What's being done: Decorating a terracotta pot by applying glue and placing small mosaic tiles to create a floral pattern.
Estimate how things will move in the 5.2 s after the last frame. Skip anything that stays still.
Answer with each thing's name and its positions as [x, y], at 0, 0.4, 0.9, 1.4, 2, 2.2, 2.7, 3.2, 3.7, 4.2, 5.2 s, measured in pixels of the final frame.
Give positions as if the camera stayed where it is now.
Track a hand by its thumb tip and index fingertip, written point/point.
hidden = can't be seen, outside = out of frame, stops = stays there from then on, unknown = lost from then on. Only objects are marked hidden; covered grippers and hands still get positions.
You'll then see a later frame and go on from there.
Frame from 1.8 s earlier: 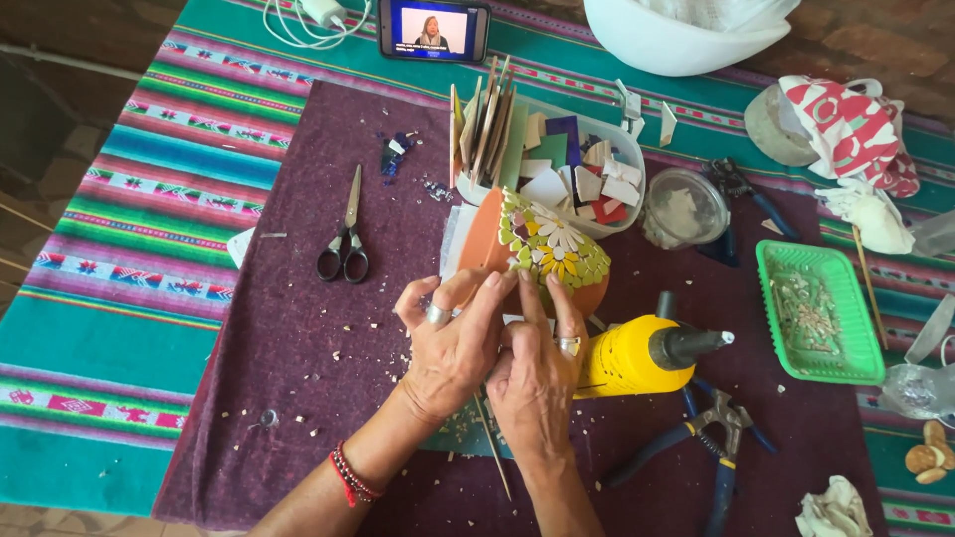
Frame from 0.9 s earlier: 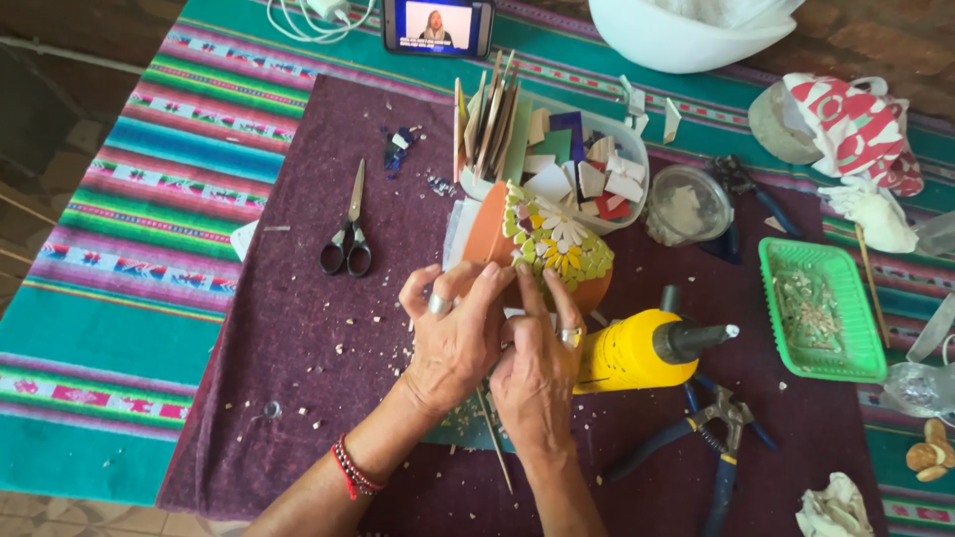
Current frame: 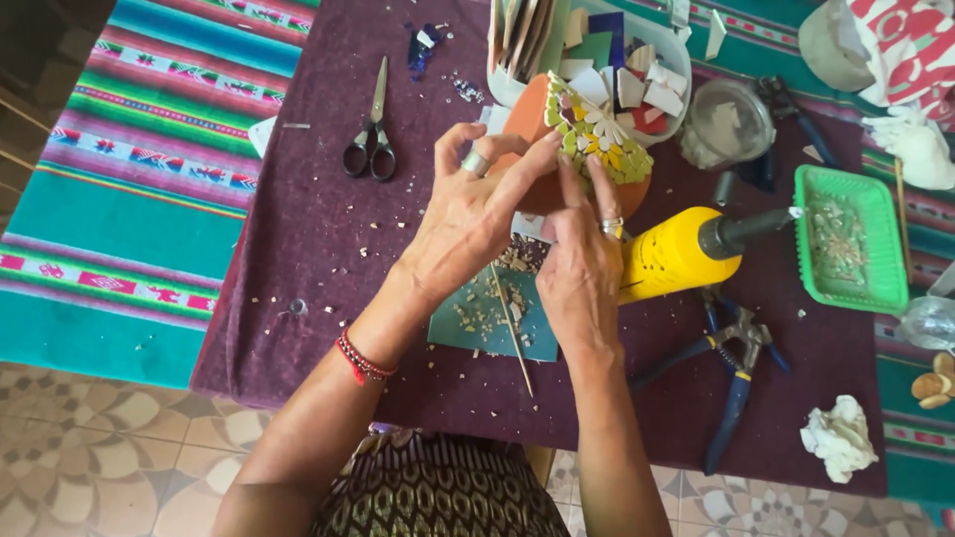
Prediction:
yellow glue bottle: [679, 252] [679, 252] [679, 252] [679, 252] [679, 252] [679, 252] [672, 253] [719, 235] [790, 144] [754, 164] [754, 164]
tile nippers with blue and yellow handles: [727, 358] [727, 358] [727, 358] [727, 358] [727, 358] [727, 358] [727, 358] [727, 358] [727, 358] [727, 358] [760, 326]
left hand: [498, 176]/[548, 129] [505, 180]/[550, 135] [512, 184]/[559, 141] [537, 201]/[562, 148] [528, 196]/[565, 149] [524, 198]/[563, 151] [607, 258]/[629, 204] [708, 266]/[742, 182] [764, 179]/[814, 97] [742, 246]/[753, 171] [733, 372]/[747, 317]
right hand: [569, 223]/[548, 228] [565, 226]/[542, 227] [555, 231]/[538, 232] [546, 227]/[528, 215] [539, 221]/[526, 207] [549, 228]/[532, 228] [647, 261]/[723, 278] [711, 252]/[843, 223] [767, 161]/[856, 122] [750, 243]/[837, 200] [750, 404]/[813, 354]

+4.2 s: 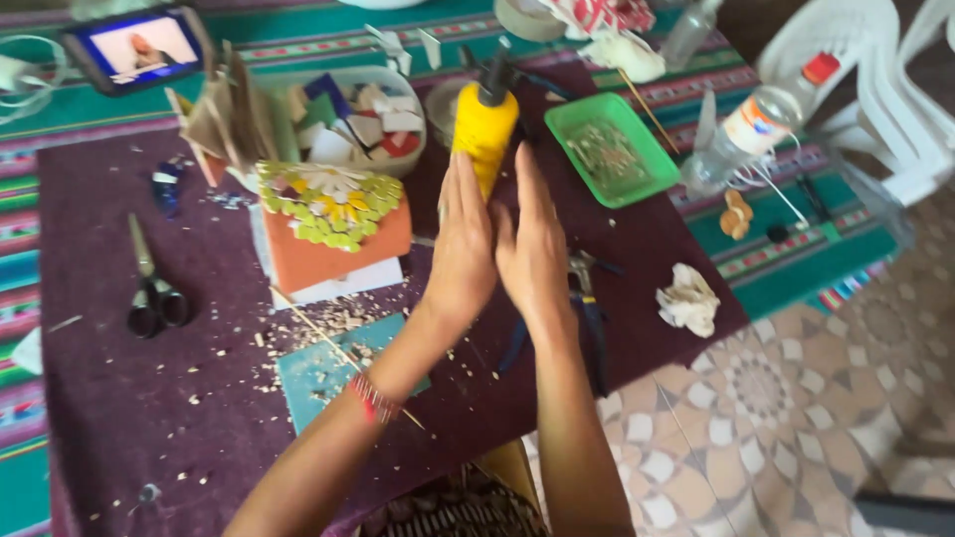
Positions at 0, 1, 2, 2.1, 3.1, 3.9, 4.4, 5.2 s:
tile nippers with blue and yellow handles: [585, 295] [540, 266] [399, 292] [397, 292] [391, 288] [408, 299] [409, 289] [345, 314]
left hand: [496, 212]/[462, 154] [501, 326]/[493, 275] [336, 334]/[355, 332] [338, 335]/[356, 336] [275, 322]/[268, 308] [291, 312]/[279, 305] [318, 341]/[320, 324] [363, 370]/[369, 367]
right hand: [498, 207]/[523, 146] [537, 339]/[565, 272] [383, 313]/[376, 287] [382, 314]/[376, 286] [382, 316]/[373, 281] [410, 312]/[399, 287] [421, 309]/[404, 280] [357, 344]/[348, 321]

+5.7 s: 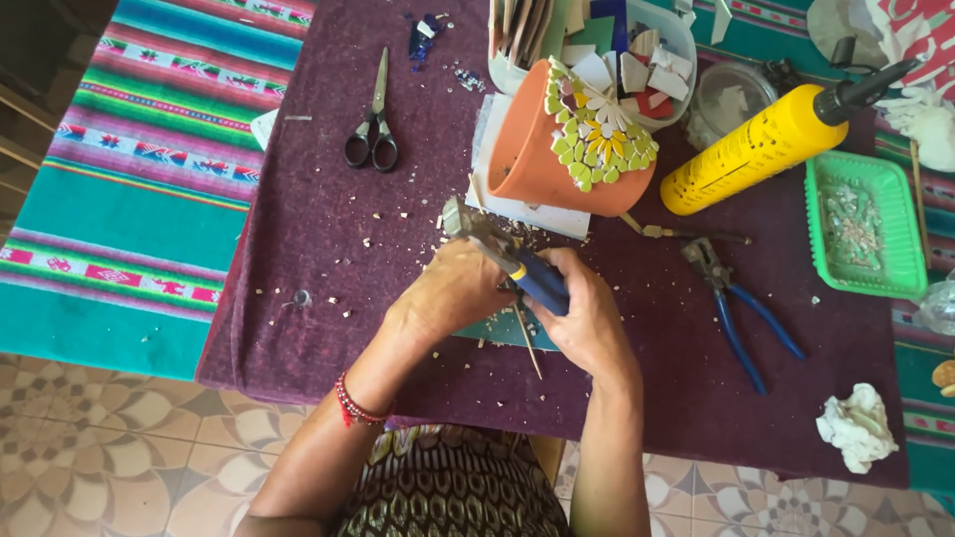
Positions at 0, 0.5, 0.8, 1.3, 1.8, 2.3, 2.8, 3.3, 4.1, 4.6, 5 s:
tile nippers with blue and yellow handles: [504, 255] [533, 242] [519, 246] [596, 245] [590, 237] [615, 243] [628, 241] [596, 238] [561, 243] [573, 246] [581, 249]
small green tile piece: hidden hidden hidden hidden hidden hidden hidden hidden [535, 243] [549, 270] [553, 257]
left hand: [525, 295]/[508, 280] [525, 276]/[528, 268] [531, 283]/[514, 278] [537, 269]/[543, 267] [539, 262]/[545, 259] [527, 253]/[528, 245] [522, 267]/[538, 257] [500, 234]/[510, 231] [531, 242]/[537, 236] [529, 252]/[542, 210] [545, 263]/[551, 248]
right hand: [528, 303]/[536, 264] [546, 295]/[561, 273] [539, 294]/[551, 263] [549, 286]/[564, 270] [556, 275]/[573, 261] [578, 272]/[591, 262] [586, 269]/[597, 260] [573, 274]/[589, 256] [553, 279]/[575, 257] [552, 279]/[570, 263] [554, 281]/[565, 270]

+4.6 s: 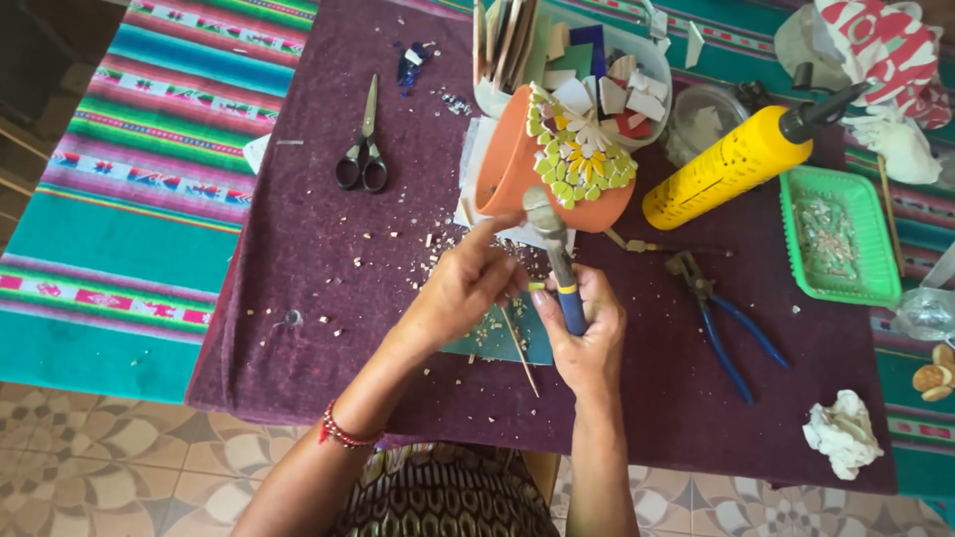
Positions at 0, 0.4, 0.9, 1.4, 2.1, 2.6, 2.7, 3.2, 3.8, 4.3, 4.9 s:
tile nippers with blue and yellow handles: [558, 263] [566, 265] [545, 270] [544, 269] [561, 274] [567, 272] [568, 271] [564, 273] [564, 275] [564, 277] [572, 279]
small green tile piece: [536, 286] [539, 274] [486, 224] [487, 225] [485, 231] [496, 248] [497, 247] [495, 246] [498, 249] [497, 252] [502, 244]
left hand: [515, 270]/[526, 229] [531, 279]/[536, 265] [479, 226]/[483, 210] [482, 230]/[482, 215] [478, 235]/[487, 219] [490, 247]/[492, 244] [491, 247]/[492, 245] [491, 245]/[492, 244] [494, 246]/[494, 249] [496, 252]/[495, 252] [495, 246]/[499, 240]
right hand: [538, 295]/[556, 280] [540, 297]/[551, 286] [553, 305]/[574, 273] [561, 308]/[576, 271] [597, 316]/[613, 282] [613, 310]/[622, 263] [616, 308]/[625, 260] [616, 314]/[617, 262] [600, 304]/[616, 277] [604, 312]/[618, 274] [606, 314]/[623, 284]

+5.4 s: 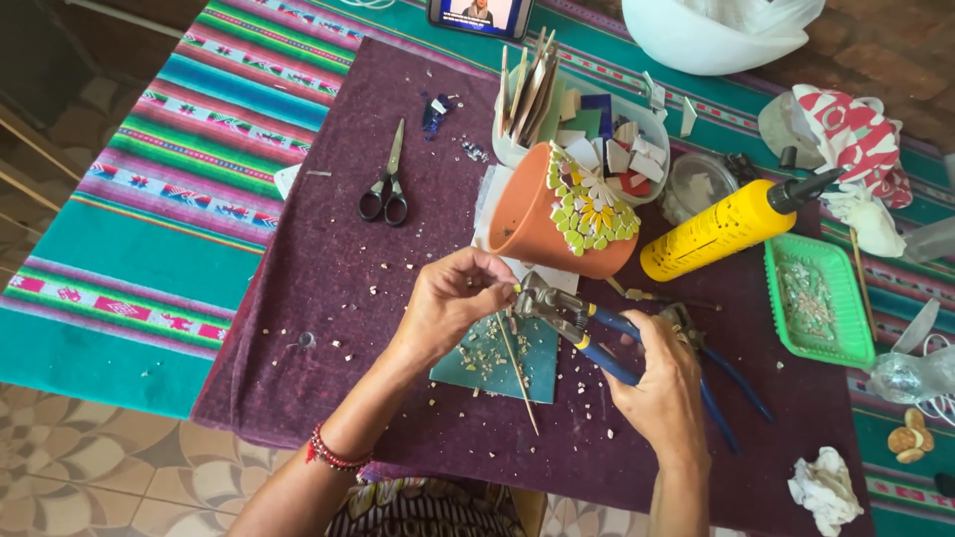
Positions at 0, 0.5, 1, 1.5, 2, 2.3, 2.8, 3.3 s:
right hand: [606, 362]/[622, 317] [606, 358]/[614, 326] [601, 357]/[618, 326] [600, 359]/[615, 325] [594, 360]/[611, 319] [591, 358]/[607, 321] [586, 357]/[607, 331] [569, 359]/[593, 329]

